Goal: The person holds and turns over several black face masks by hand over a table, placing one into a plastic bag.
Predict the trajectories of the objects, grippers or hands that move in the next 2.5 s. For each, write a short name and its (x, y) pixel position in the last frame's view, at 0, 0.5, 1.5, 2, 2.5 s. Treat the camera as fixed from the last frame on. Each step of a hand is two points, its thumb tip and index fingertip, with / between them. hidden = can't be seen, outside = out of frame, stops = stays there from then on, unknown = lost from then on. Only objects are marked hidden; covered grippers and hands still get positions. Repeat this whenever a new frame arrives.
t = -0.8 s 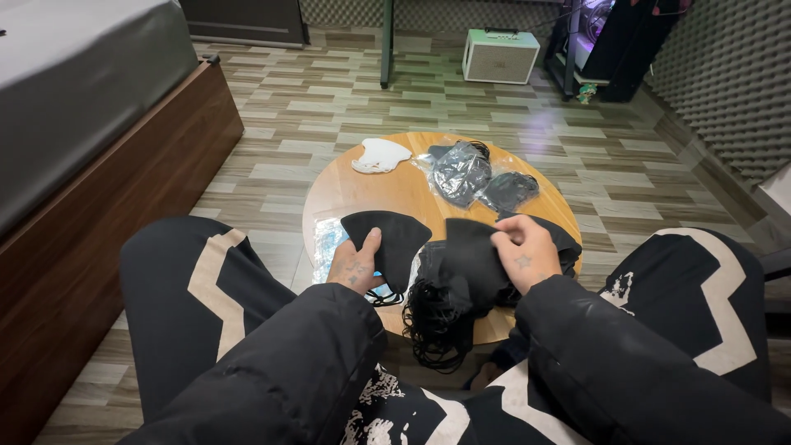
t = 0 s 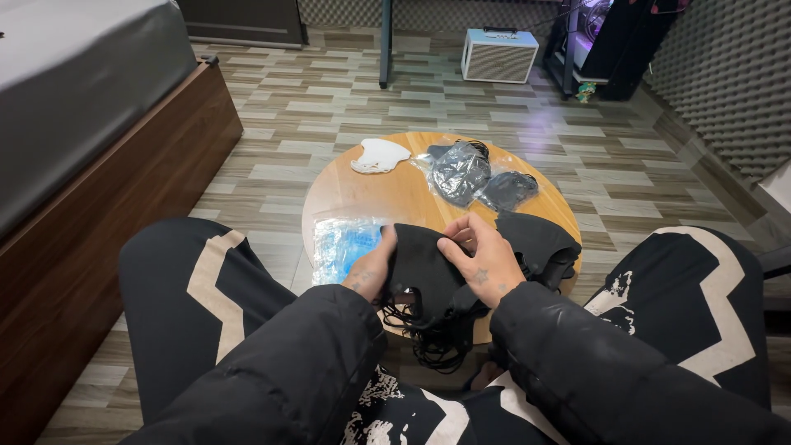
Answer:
stack of black face masks: (405, 262) (417, 264) (398, 251) (395, 246) (397, 245)
left hand: (416, 217)/(413, 251) (392, 215)/(401, 213) (398, 239)/(387, 250) (392, 235)/(380, 245) (391, 236)/(382, 245)
right hand: (444, 243)/(447, 237) (450, 236)/(444, 247) (457, 244)/(457, 239) (465, 277)/(479, 244) (484, 252)/(486, 244)

